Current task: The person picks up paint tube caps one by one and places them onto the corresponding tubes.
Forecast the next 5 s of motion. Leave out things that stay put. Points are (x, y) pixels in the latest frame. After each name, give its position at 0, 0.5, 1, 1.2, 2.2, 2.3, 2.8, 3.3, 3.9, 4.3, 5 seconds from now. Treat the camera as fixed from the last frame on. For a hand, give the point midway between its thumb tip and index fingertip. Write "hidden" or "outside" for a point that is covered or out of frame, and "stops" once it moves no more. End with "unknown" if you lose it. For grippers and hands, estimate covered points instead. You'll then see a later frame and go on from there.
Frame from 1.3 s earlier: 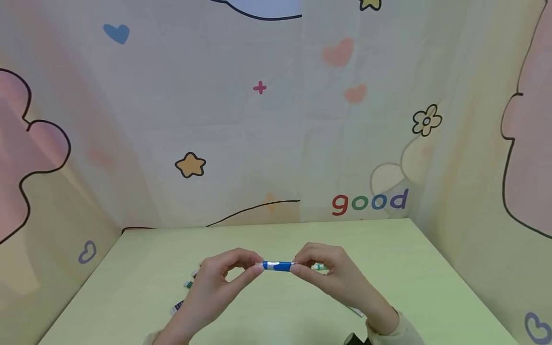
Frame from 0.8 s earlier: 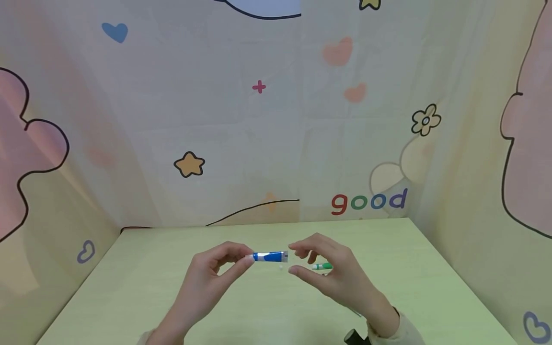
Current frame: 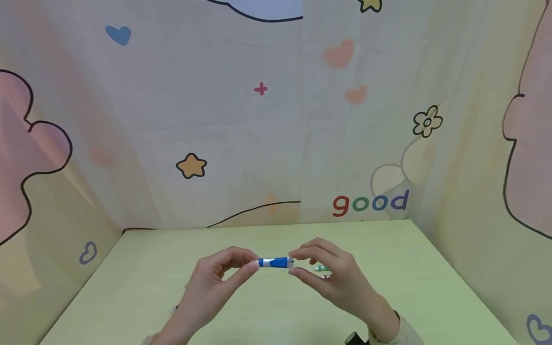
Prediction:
blue paint tube: (275, 263) (275, 264) (275, 265) (275, 265) (271, 269) (272, 270) (275, 274) (278, 270) (281, 263) (295, 251) (317, 240)
left hand: (262, 256) (263, 257) (263, 260) (263, 259) (260, 262) (261, 263) (263, 269) (265, 267) (271, 260) (283, 246) (306, 237)
right hand: (293, 260) (293, 262) (293, 263) (293, 262) (288, 268) (289, 269) (292, 271) (292, 267) (295, 258) (306, 247) (327, 239)

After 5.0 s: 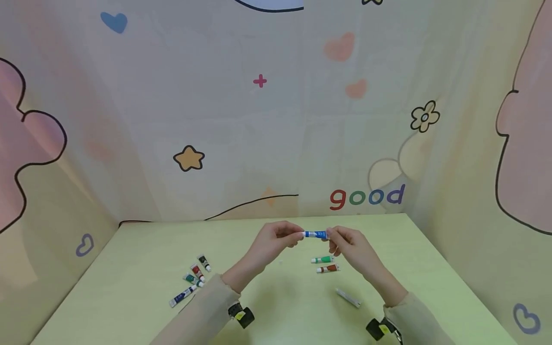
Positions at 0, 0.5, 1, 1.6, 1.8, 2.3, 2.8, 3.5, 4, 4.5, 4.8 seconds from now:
blue paint tube: (316, 234) (318, 248) (320, 263) (320, 274) stops
left hand: (305, 230) (308, 244) (310, 259) (309, 270) (309, 271) (308, 271) (308, 271) (295, 256) (277, 251) (278, 254) (279, 256)
right hand: (325, 232) (327, 243) (329, 258) (328, 268) (329, 269) (329, 270) (330, 270) (335, 273) (336, 282) (336, 285) (336, 286)

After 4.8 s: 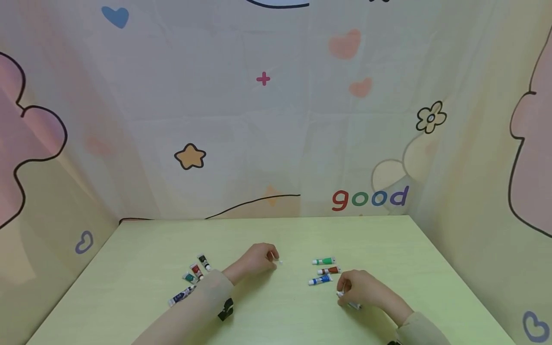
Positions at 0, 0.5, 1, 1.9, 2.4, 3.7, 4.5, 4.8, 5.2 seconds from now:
white paint tube: (349, 300) (349, 300) (350, 300) (350, 300) (352, 274) (335, 227) (305, 237) (296, 245) (295, 251)
small white tube cap: (280, 262) (279, 263) (281, 263) (282, 262) (276, 240) (245, 204) (254, 226) (265, 240) (275, 248)
left hand: (280, 257) (281, 258) (284, 259) (285, 258) (280, 236) (251, 202) (260, 224) (270, 235) (279, 244)
right hand: (337, 289) (338, 290) (341, 290) (344, 291) (345, 268) (328, 226) (300, 237) (291, 244) (291, 249)

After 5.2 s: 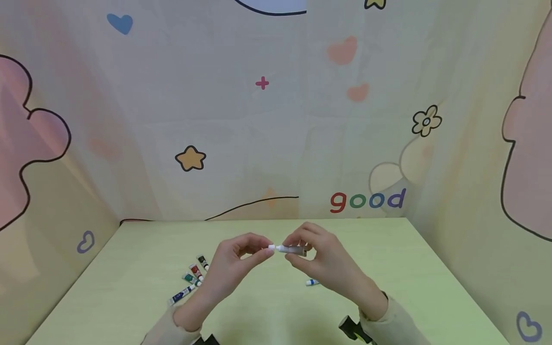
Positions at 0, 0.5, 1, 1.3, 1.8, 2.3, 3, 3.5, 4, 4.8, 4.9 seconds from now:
white paint tube: (292, 250) (290, 253) (288, 256) (286, 257) (282, 259) (275, 254) (276, 258) (271, 256) (269, 255) (271, 260) (272, 262)
small white tube cap: (272, 247) (273, 252) (271, 254) (268, 253) (268, 257) (257, 251) (259, 254) (253, 252) (250, 251) (253, 257) (254, 259)
left hand: (276, 243) (277, 246) (275, 248) (274, 249) (275, 253) (265, 247) (266, 249) (261, 248) (258, 247) (261, 252) (261, 253)
right hand: (287, 248) (286, 252) (283, 253) (279, 255) (278, 255) (284, 251) (289, 258) (289, 246) (285, 255) (287, 260) (288, 261)

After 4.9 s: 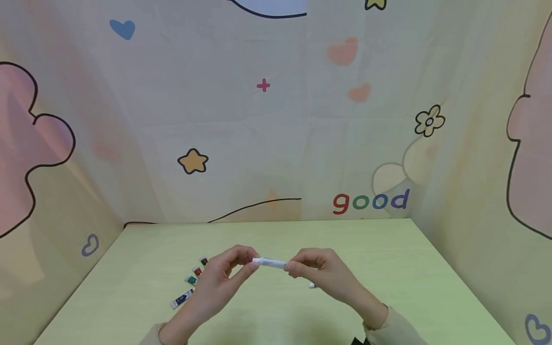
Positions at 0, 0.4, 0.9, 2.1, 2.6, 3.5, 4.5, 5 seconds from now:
white paint tube: (274, 264) (275, 266) (271, 264) (276, 266) (287, 250) (308, 230) (321, 250) (322, 253)
small white tube cap: (256, 261) (257, 263) (252, 260) (258, 264) (269, 250) (297, 229) (310, 250) (311, 254)
left hand: (264, 255) (264, 257) (260, 254) (265, 258) (276, 245) (298, 226) (309, 246) (310, 250)
right hand: (291, 263) (290, 262) (288, 261) (291, 264) (299, 247) (316, 227) (328, 247) (329, 250)

